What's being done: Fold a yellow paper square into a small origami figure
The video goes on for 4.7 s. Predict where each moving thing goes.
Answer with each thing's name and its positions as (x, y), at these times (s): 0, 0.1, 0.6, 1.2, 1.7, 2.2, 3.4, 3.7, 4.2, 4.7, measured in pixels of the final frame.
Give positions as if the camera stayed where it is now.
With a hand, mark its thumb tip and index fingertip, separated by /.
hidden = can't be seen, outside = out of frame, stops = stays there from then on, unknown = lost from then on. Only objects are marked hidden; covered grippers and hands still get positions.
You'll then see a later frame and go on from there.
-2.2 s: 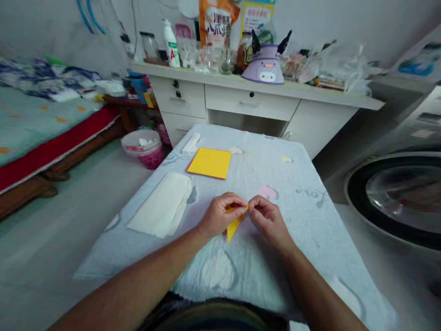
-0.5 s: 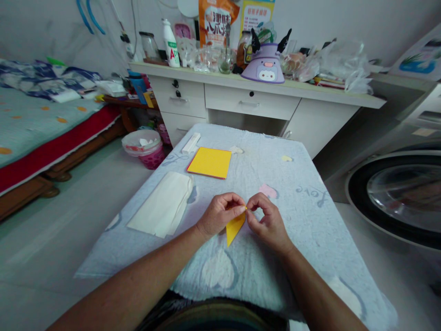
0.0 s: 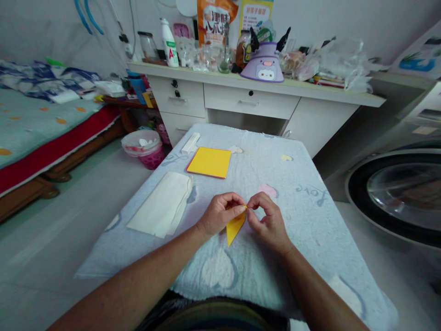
small yellow origami figure: (235, 226) (235, 226) (234, 227) (235, 228) (237, 225) (234, 227) (239, 202) (238, 202) (243, 195) (288, 170)
left hand: (246, 208)/(244, 207) (246, 209)/(244, 208) (246, 208)/(243, 210) (244, 210)/(243, 212) (241, 203)/(237, 205) (242, 206)/(240, 206) (227, 200)/(231, 194) (225, 202)/(234, 197) (222, 195)/(228, 191) (226, 198)/(232, 193)
right hand: (249, 210)/(249, 211) (250, 210)/(250, 212) (249, 212)/(249, 215) (249, 211)/(250, 215) (249, 211)/(246, 207) (243, 215)/(244, 216) (255, 202)/(250, 199) (254, 201)/(240, 190) (248, 190)/(245, 189) (292, 170)/(289, 171)

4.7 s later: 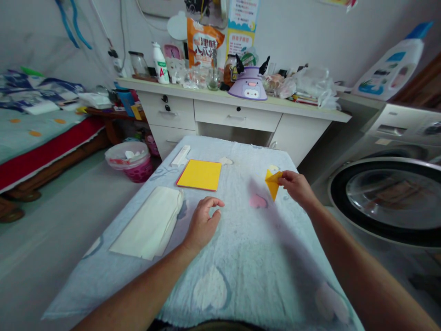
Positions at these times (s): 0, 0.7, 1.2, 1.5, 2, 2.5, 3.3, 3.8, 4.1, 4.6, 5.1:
small yellow origami figure: (273, 183) (291, 182) (294, 179) stops
left hand: (217, 211)/(223, 206) (220, 213)/(225, 209) (220, 213)/(225, 209) (220, 213)/(225, 210) (221, 214)/(226, 212) (222, 215)/(227, 213) (208, 203)/(210, 200) (209, 203)/(210, 200) (209, 203)/(210, 200) (208, 204)/(210, 199) (209, 203)/(206, 194)
right hand: (279, 180)/(276, 181) (296, 185)/(294, 182) (300, 180)/(298, 177) (298, 182)/(298, 178) (302, 180)/(298, 177) (305, 184)/(304, 179) (220, 192)/(219, 181) (215, 191)/(211, 186) (216, 189)/(212, 189) (215, 188)/(215, 190) (224, 186)/(220, 187)

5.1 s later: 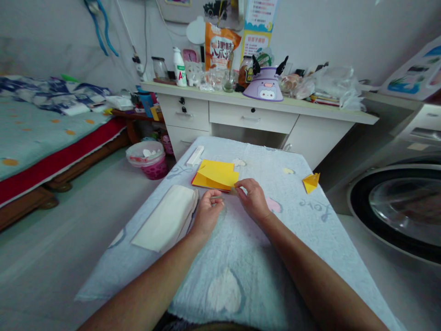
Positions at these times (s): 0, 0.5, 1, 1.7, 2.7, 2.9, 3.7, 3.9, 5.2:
yellow paper square: (219, 175) (246, 208) (253, 220) (252, 218) (257, 220) (257, 221) (256, 230) (254, 231) (255, 235)
left hand: (222, 204)/(220, 195) (228, 215)/(237, 209) (234, 224)/(240, 225) (235, 221)/(233, 213) (240, 219)/(240, 221) (241, 219)/(240, 223) (242, 227)/(239, 230) (242, 225)/(237, 231) (242, 226)/(233, 235)
right hand: (238, 188)/(234, 188) (269, 226)/(261, 223) (271, 228)/(266, 226) (266, 221)/(266, 220) (267, 224)/(266, 223) (267, 224)/(266, 227) (261, 223)/(265, 229) (260, 224)/(263, 231) (261, 227)/(264, 233)

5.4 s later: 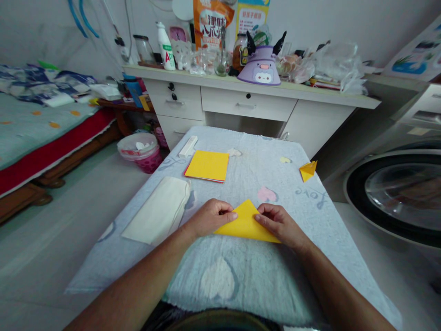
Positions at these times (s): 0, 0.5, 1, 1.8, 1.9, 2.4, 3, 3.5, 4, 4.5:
left hand: (236, 216)/(228, 225) (237, 216)/(232, 221) (237, 217)/(231, 221) (237, 217)/(231, 221) (236, 217)/(231, 222) (236, 216)/(230, 222) (235, 217)/(230, 222) (234, 212)/(231, 219) (233, 212)/(232, 216) (233, 213)/(232, 205)

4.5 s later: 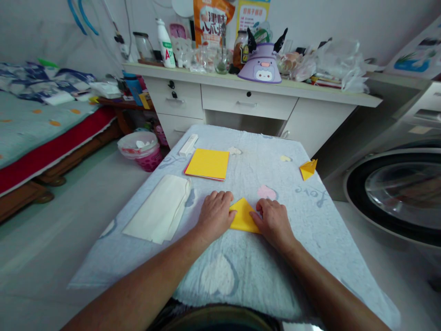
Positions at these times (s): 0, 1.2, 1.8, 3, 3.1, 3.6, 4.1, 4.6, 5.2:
yellow paper square: (243, 217) (234, 218) (235, 217) (242, 219) (242, 218) (243, 219) (241, 217) stops
left hand: (233, 211)/(232, 203) (211, 219)/(223, 204) (214, 235)/(227, 226) (204, 239)/(209, 233) (204, 240)/(208, 232) (222, 245)/(232, 234) (217, 246)/(224, 233) (216, 232)/(218, 218) (215, 226)/(222, 210)
right hand: (253, 212)/(257, 212) (245, 223)/(239, 216) (232, 221)/(238, 208) (277, 232)/(285, 206) (279, 233)/(287, 208) (273, 239)/(264, 222) (251, 255)/(244, 235) (270, 229)/(266, 219) (258, 214)/(255, 214)

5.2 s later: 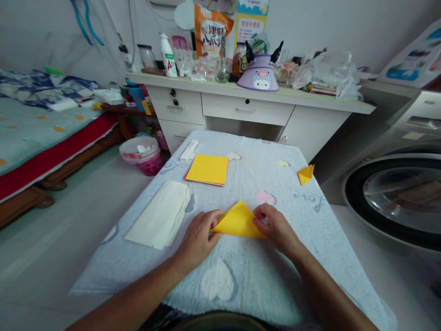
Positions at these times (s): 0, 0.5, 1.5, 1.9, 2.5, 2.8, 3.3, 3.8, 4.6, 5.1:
yellow paper square: (239, 222) (241, 212) (239, 230) (239, 231) (239, 220) (239, 220) (239, 222) (244, 233) (240, 236) (240, 236)
left hand: (214, 231)/(222, 215) (213, 233)/(231, 227) (228, 243)/(241, 237) (226, 245)/(239, 242) (228, 218)/(229, 220) (226, 214)/(231, 203) (236, 216)/(235, 213) (241, 228)/(237, 228) (246, 220)/(239, 223) (246, 220)/(239, 223)
right hand: (257, 219)/(254, 219) (264, 217)/(258, 216) (260, 239)/(249, 221) (257, 244)/(246, 237) (248, 224)/(247, 226) (249, 221)/(250, 222) (249, 223)/(250, 211) (247, 221)/(248, 229) (244, 223)/(247, 232) (244, 223)/(248, 232)

